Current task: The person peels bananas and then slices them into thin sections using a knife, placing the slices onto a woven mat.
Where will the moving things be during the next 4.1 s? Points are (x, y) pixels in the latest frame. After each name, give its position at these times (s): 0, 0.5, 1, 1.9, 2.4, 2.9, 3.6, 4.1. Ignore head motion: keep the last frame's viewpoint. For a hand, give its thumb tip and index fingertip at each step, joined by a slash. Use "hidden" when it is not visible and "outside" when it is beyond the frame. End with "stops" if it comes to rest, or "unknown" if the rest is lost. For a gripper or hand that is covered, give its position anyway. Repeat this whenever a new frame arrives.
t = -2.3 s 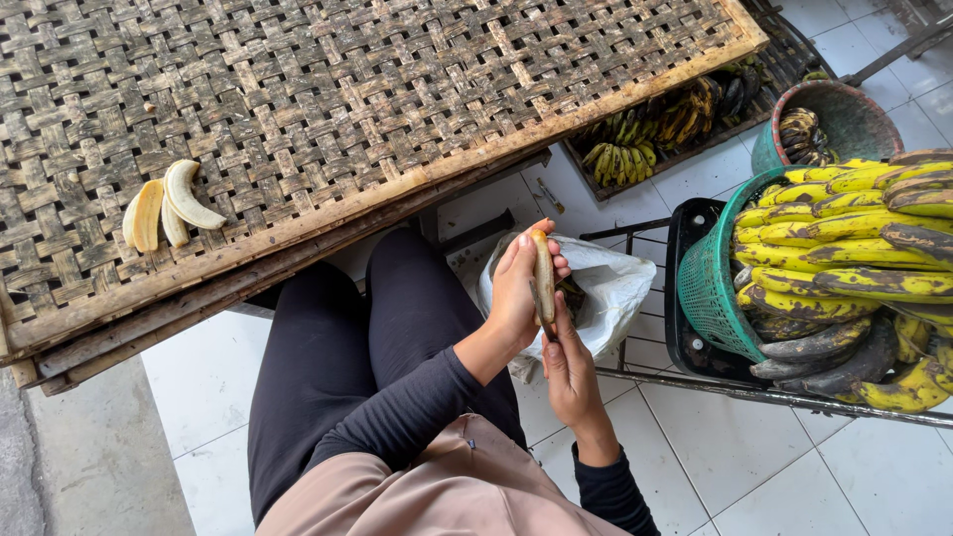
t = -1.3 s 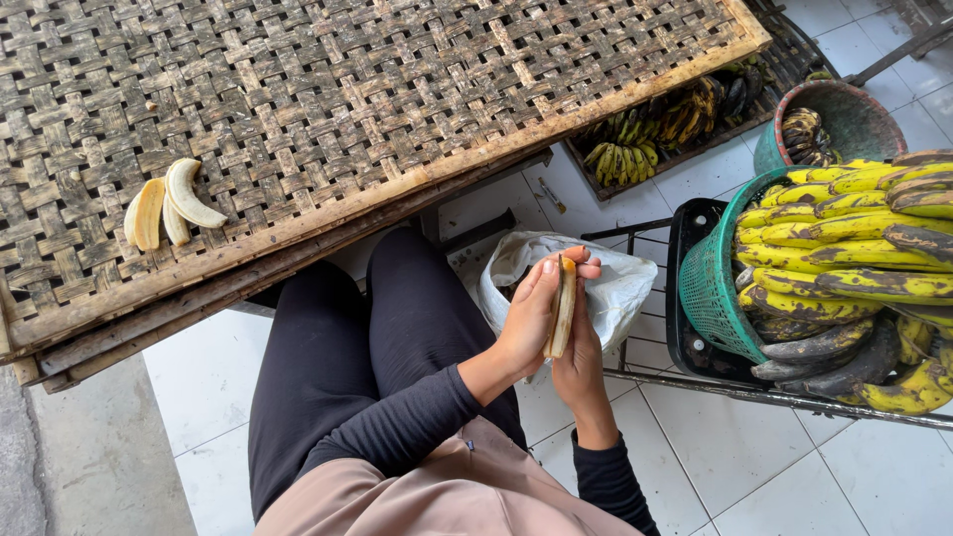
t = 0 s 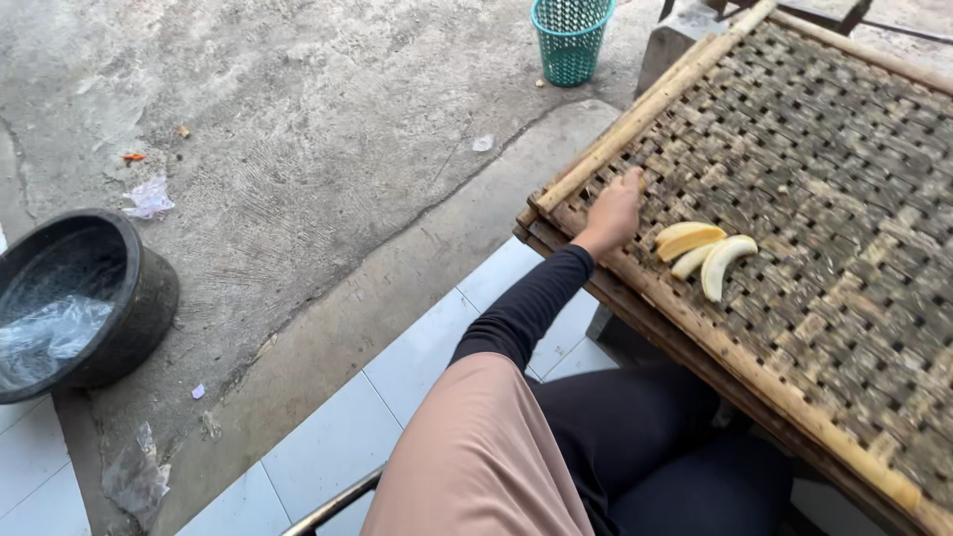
left hand: (630, 203)/(638, 168) (677, 234)/(677, 197) (665, 282)/(668, 256) outside outside outside outside unknown

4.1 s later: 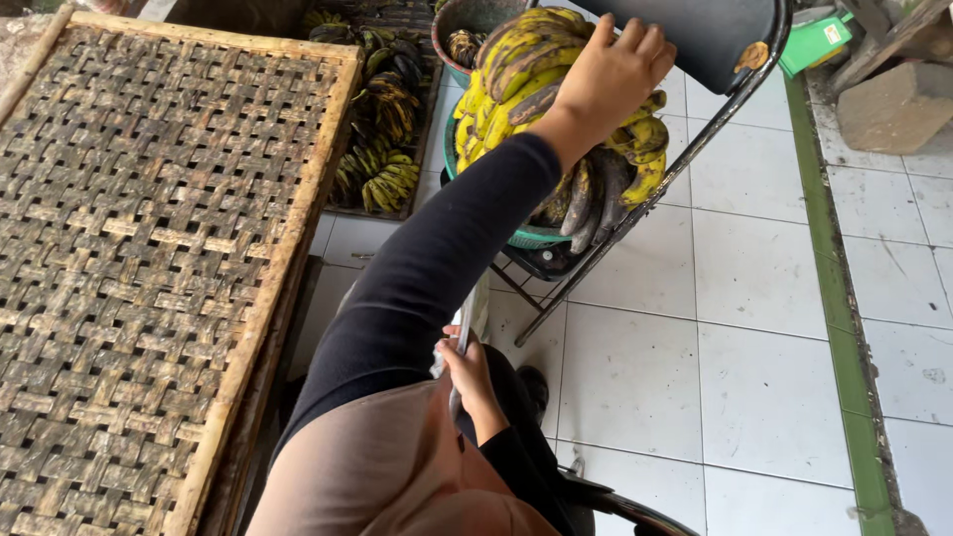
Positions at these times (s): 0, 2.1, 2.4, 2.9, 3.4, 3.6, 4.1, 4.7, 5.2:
kitchen knife: (463, 331) (482, 338) (497, 332) (467, 344) (459, 359) (460, 364) (467, 364) (188, 367) (134, 364)
greenish-yellow banana bunch: (539, 71) (389, 105) (231, 185) (178, 256) (147, 274) stops
overripe banana: hidden hidden hidden (190, 278) (169, 300) (129, 311) (96, 339) (131, 399) (138, 399)
left hand: (645, 77)/(670, 35) (333, 35)/(322, 37) (181, 155)/(126, 95) (116, 272)/(64, 272) (166, 329)/(145, 298) (122, 325)/(100, 310) (89, 330)/(89, 323) (136, 364)/(132, 369) (138, 371)/(129, 376)
right hand: (442, 345)/(445, 330) (471, 330)/(473, 316) (477, 323)/(481, 312) (447, 342)/(450, 330) (439, 360)/(444, 346) (438, 365)/(443, 352) (446, 363)/(452, 350) (216, 386)/(211, 370) (184, 360)/(172, 352)

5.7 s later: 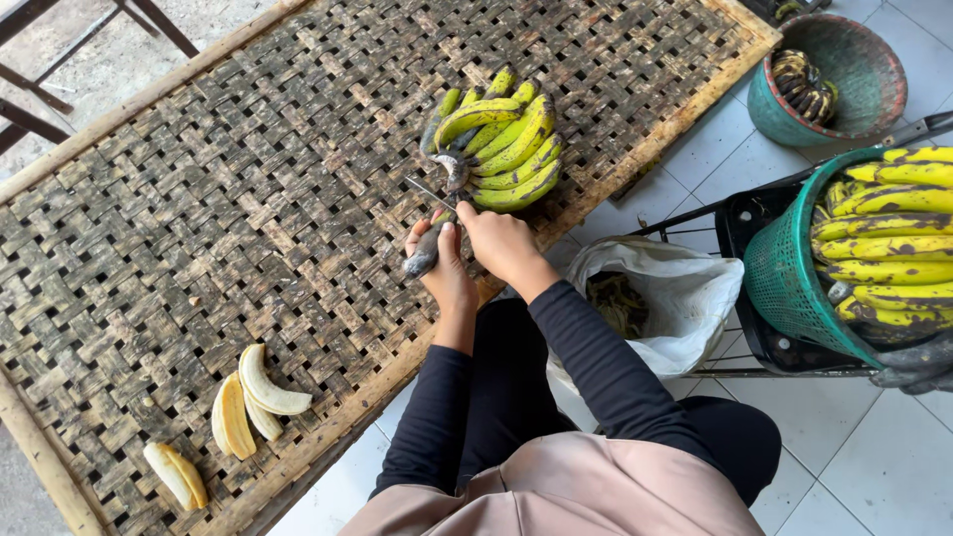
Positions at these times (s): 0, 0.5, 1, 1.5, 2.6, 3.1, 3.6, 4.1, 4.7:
kitchen knife: (439, 199) (545, 234) (632, 356) (690, 329) (658, 299) (673, 298) (685, 328) (683, 325) (670, 321)
overripe banana: (429, 247) (439, 272) (602, 318) (610, 315) (629, 313) (633, 321) (656, 322) (656, 310) (645, 306)
left hand: (446, 228)/(425, 223) (472, 266)/(445, 244) (622, 332)/(618, 329) (611, 315)/(620, 309) (642, 318)/(662, 293) (650, 328)/(677, 307) (653, 327)/(670, 308) (649, 292)/(640, 248) (631, 294)/(640, 287)
right hand: (472, 226)/(472, 217) (542, 264)/(549, 243) (614, 357)/(614, 358) (688, 326)/(689, 299) (658, 320)/(661, 304) (677, 313)/(660, 322) (706, 312)/(667, 326) (703, 311)/(668, 319) (689, 307)/(656, 318)

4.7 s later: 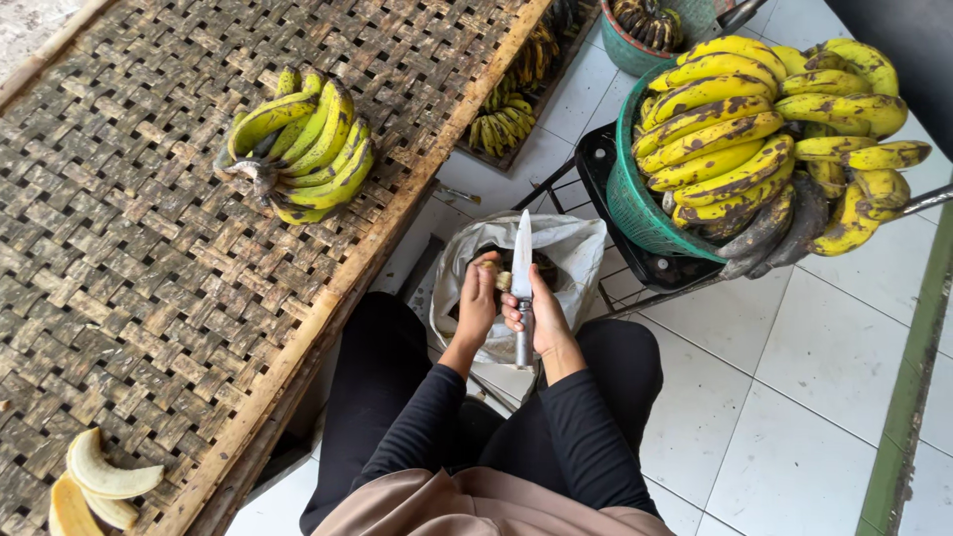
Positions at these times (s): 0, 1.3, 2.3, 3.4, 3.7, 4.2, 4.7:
kitchen knife: (523, 283) (538, 273) (530, 282) (542, 274) (523, 282) (521, 293) (524, 292)
overripe banana: (499, 275) (500, 256) (487, 264) (486, 278) (488, 302) (483, 320) (484, 325)
left hand: (484, 268)/(495, 258) (490, 257)/(509, 264) (476, 251)/(491, 249) (507, 307)/(487, 281) (498, 332)/(488, 290) (484, 300)/(488, 279) (482, 306)/(490, 284)
right hand: (535, 265)/(510, 284) (554, 259)/(527, 275) (522, 283)/(552, 267) (517, 283)/(515, 275) (504, 299)/(503, 294) (499, 311)/(496, 314) (500, 310)/(498, 311)

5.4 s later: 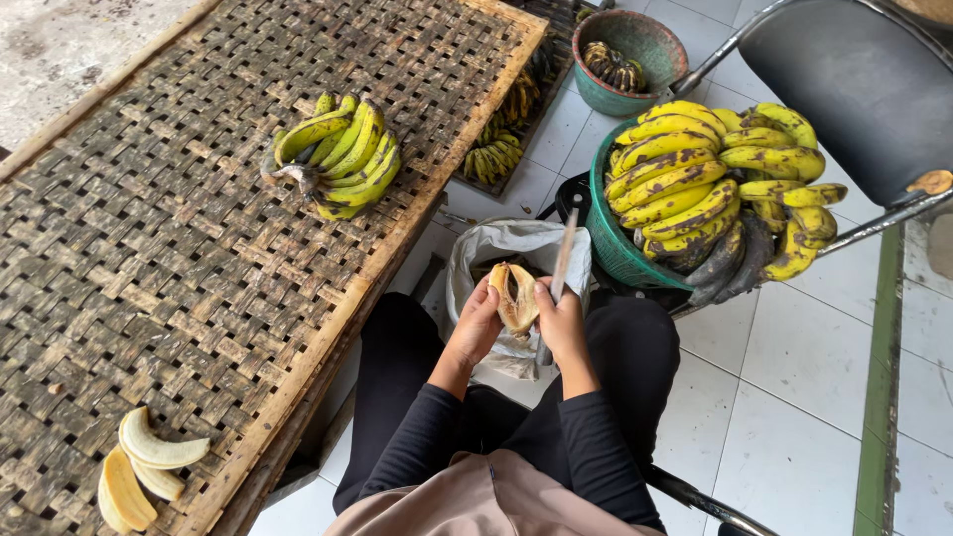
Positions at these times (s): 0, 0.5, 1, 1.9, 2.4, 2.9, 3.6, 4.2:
kitchen knife: (561, 268) (572, 253) (518, 254) (545, 245) (550, 258) (555, 249) (509, 277) (502, 289)
overripe banana: (512, 296) (475, 287) (505, 279) (506, 291) (493, 298) (513, 280) (489, 254) (500, 259)
left hand: (492, 287)/(505, 269) (457, 269)/(464, 258) (488, 254)/(503, 243) (516, 282)/(518, 273) (486, 283)/(499, 275) (478, 263)/(491, 265) (463, 225)/(479, 213) (493, 220)/(515, 218)
right hand: (537, 285)/(532, 288) (557, 248)/(561, 243) (519, 271)/(521, 276) (557, 262)/(561, 262) (541, 271)/(544, 248) (542, 270)/(540, 269) (525, 289)/(520, 255) (514, 302)/(513, 259)

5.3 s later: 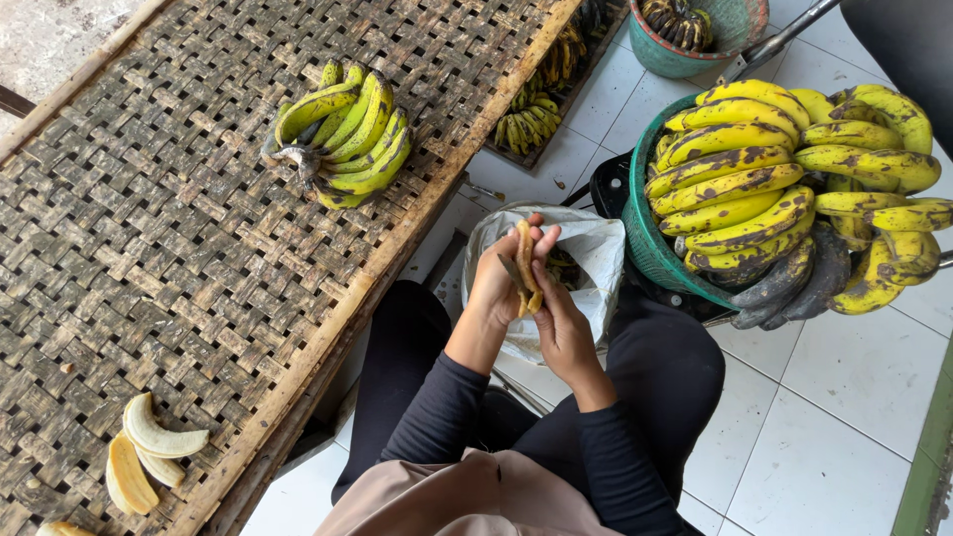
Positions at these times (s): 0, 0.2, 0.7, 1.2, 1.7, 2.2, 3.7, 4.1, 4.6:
kitchen knife: (517, 280) (509, 281) (517, 263) (519, 239) (573, 243) (594, 256) (586, 296) (563, 290) (537, 278)
overripe banana: (527, 265) (526, 276) (530, 282) (533, 281) (474, 294) (99, 521) stops
small greenish-yellow banana: hidden hidden hidden hidden hidden hidden (455, 216) (541, 284) (515, 279)
left hand: (512, 226)/(539, 219) (528, 236)/(545, 237) (519, 241)/(543, 232) (516, 251)/(534, 230) (464, 260)/(482, 247) (100, 472)/(77, 463) (464, 244)/(456, 211) (542, 307)/(538, 262) (525, 288)/(521, 268)
right hand: (534, 304)/(537, 265) (534, 306)/(536, 267) (542, 298)/(541, 257) (543, 291)/(545, 246) (576, 288)/(585, 254) (592, 296)/(607, 269) (593, 288)/(588, 258) (569, 304)/(560, 273) (549, 310)/(548, 274)

